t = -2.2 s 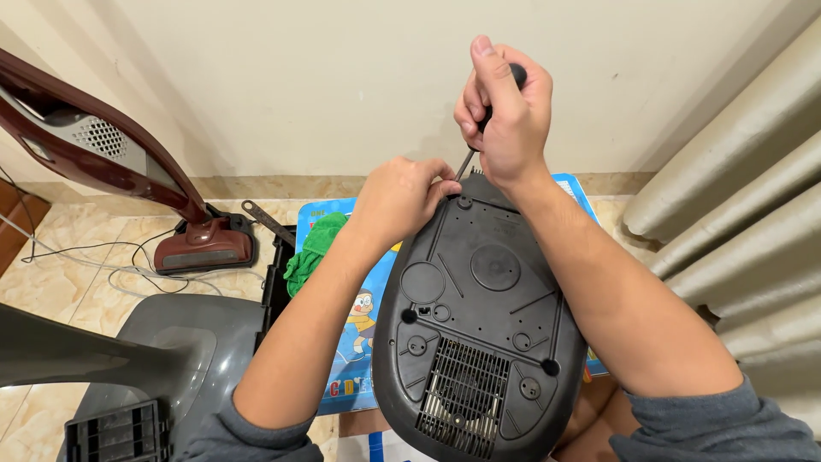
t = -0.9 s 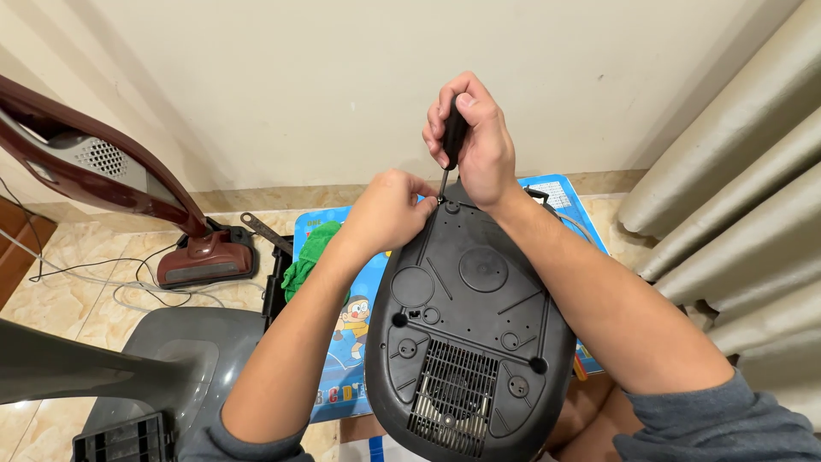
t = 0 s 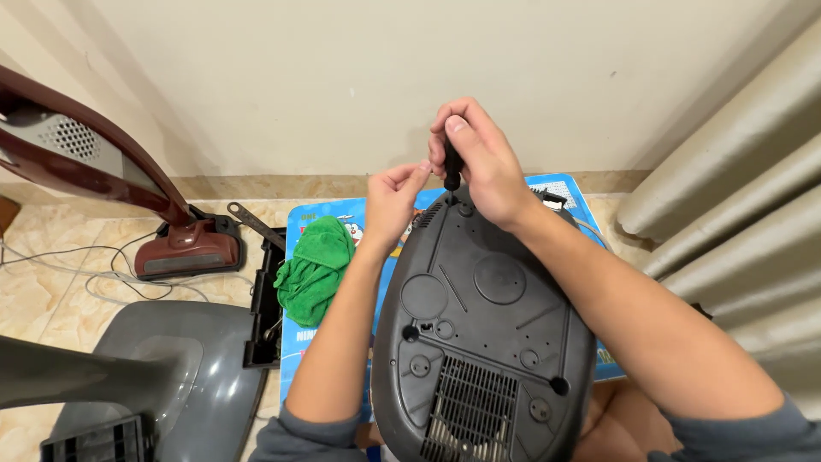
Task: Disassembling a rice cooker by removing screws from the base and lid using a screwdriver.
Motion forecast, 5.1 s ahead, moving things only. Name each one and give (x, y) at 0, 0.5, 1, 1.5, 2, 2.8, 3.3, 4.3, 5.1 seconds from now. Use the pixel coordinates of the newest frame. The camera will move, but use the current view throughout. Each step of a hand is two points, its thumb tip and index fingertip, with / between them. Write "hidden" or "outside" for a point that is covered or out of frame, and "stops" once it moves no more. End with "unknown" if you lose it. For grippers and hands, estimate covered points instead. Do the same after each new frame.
left hand: (427, 172)/(437, 170) (425, 199)/(439, 203) (426, 200)/(440, 209) stops
right hand: (454, 124)/(436, 130) (457, 167)/(474, 127) (458, 175)/(469, 133) (459, 174)/(463, 133) (448, 177)/(459, 137) (449, 177)/(457, 139) (449, 173)/(458, 146) (445, 173)/(454, 140) (445, 179)/(453, 144)

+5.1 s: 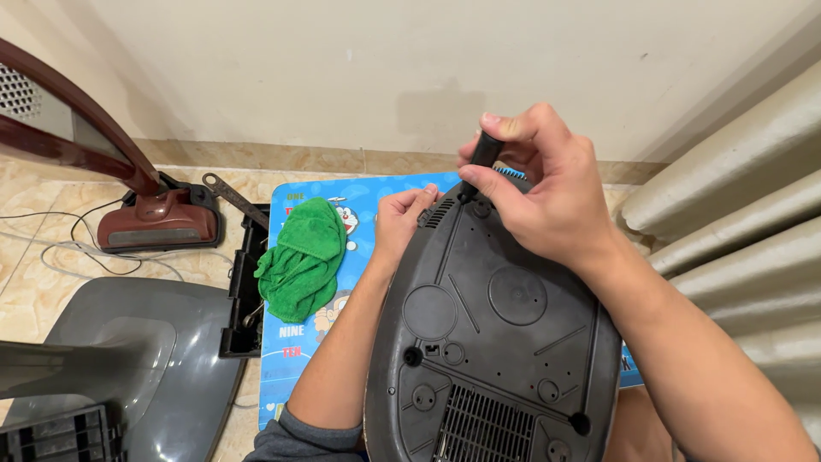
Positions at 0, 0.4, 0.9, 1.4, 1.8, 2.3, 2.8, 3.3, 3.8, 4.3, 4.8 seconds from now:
black-handled screwdriver: (481, 157) (483, 158) (481, 159) (484, 160) (478, 160) (484, 163) (489, 155) (485, 153) (469, 199) (469, 195) (468, 190)
right hand: (469, 177)/(487, 137) (468, 170)/(490, 142) (469, 177)/(484, 134) (466, 171)/(488, 141) (469, 174)/(479, 142) (467, 174)/(493, 152) (468, 163)/(506, 155) (466, 156)/(507, 154) (455, 90)/(504, 162) (440, 138)/(514, 172) (454, 88)/(488, 147)

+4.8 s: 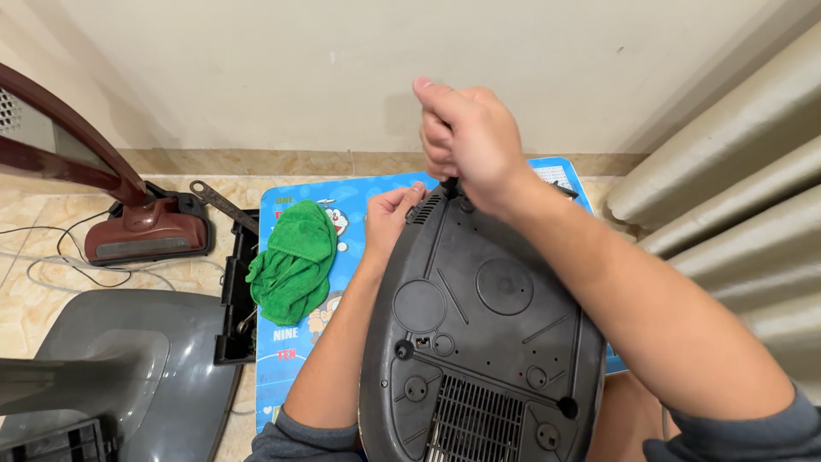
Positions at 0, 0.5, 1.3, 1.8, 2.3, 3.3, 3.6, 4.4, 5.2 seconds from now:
black-handled screwdriver: (450, 185) (450, 170) (454, 178) (456, 184) (463, 162) (451, 188) (452, 194) hidden hidden
right hand: (431, 85)/(467, 141) (424, 117)/(470, 160) (445, 81)/(464, 143) (429, 88)/(476, 141) (438, 137)/(454, 137) (448, 171)/(470, 161) (467, 177)/(479, 170) (455, 178)/(471, 176) (460, 172)/(477, 179)

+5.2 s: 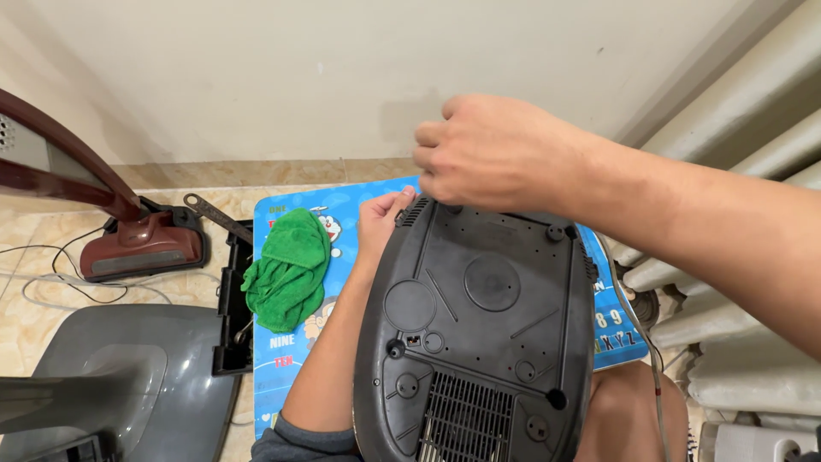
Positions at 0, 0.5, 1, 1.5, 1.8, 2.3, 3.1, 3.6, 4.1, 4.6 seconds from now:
left hand: (409, 190)/(419, 202) (407, 189)/(419, 200) (407, 190)/(418, 201) (407, 192)/(419, 202) (408, 190)/(415, 199) (409, 189)/(417, 199) (410, 188)/(416, 197) (409, 191)/(416, 198) (406, 191)/(412, 200) (375, 188)/(393, 194)
right hand: (450, 167)/(466, 173) (464, 173)/(470, 170) (458, 174)/(478, 172) (438, 171)/(455, 171) (442, 171)/(464, 179) (454, 163)/(462, 173) (449, 165)/(457, 177) (444, 166)/(454, 173) (432, 176)/(469, 172) (473, 173)/(472, 161)

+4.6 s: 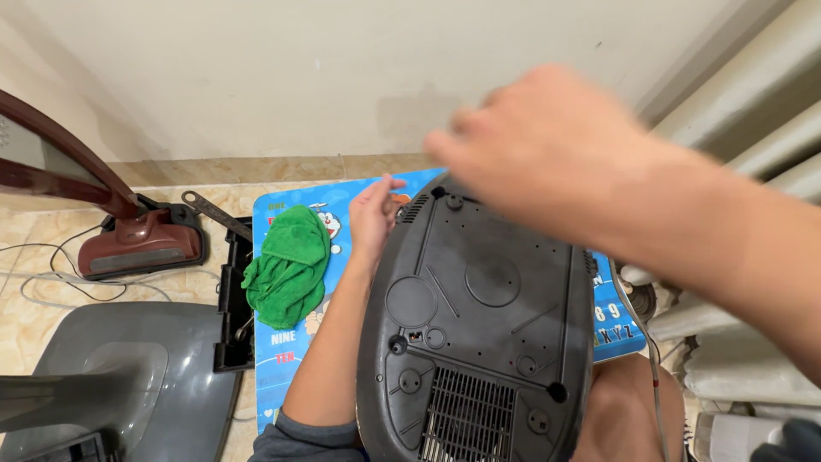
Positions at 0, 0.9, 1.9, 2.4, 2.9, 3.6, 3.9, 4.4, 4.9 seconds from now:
black-handled screwdriver: hidden (344, 414) (522, 286) (477, 271) (484, 284) (469, 295) (471, 303) (506, 347) (507, 347)
small metal screw: hidden (379, 442) (433, 379) (409, 346) (434, 356) (424, 357) (413, 340) (411, 351) (414, 351)
left hand: (381, 180)/(399, 187) (327, 378)/(391, 319) (389, 371)/(386, 356) (408, 355)/(408, 344) (424, 365)/(424, 354) (420, 362)/(423, 357) (412, 355)/(413, 347) (403, 358)/(408, 347) (404, 361)/(409, 353)
right hand: (480, 165)/(480, 153) (399, 432)/(382, 395) (455, 374)/(529, 368) (419, 342)/(484, 325) (455, 347)/(498, 344) (445, 352)/(481, 353) (482, 316)/(486, 310) (538, 360)/(536, 338) (540, 358)/(531, 338)

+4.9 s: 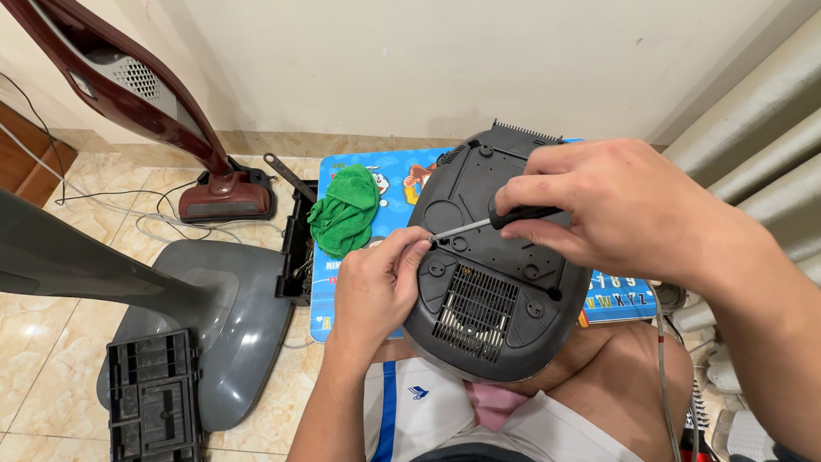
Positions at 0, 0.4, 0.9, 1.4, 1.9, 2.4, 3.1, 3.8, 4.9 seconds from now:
black-handled screwdriver: (496, 221) (468, 205) (468, 211) (464, 215) (457, 223) (435, 229) (428, 221) (435, 217) (449, 224)
left hand: (422, 247)/(426, 241) (421, 247)/(426, 243) (425, 253)/(427, 248) (421, 258)/(423, 260) (423, 258)/(424, 261) (393, 249)/(402, 238) (393, 267)/(399, 259) stops
right hand: (521, 230)/(514, 213) (479, 220)/(479, 194) (465, 224)/(464, 200) (456, 236)/(456, 217) (451, 241)/(451, 227) (436, 234)/(421, 219) (422, 232)/(402, 197) (424, 228)/(426, 197) (424, 231)/(429, 209)

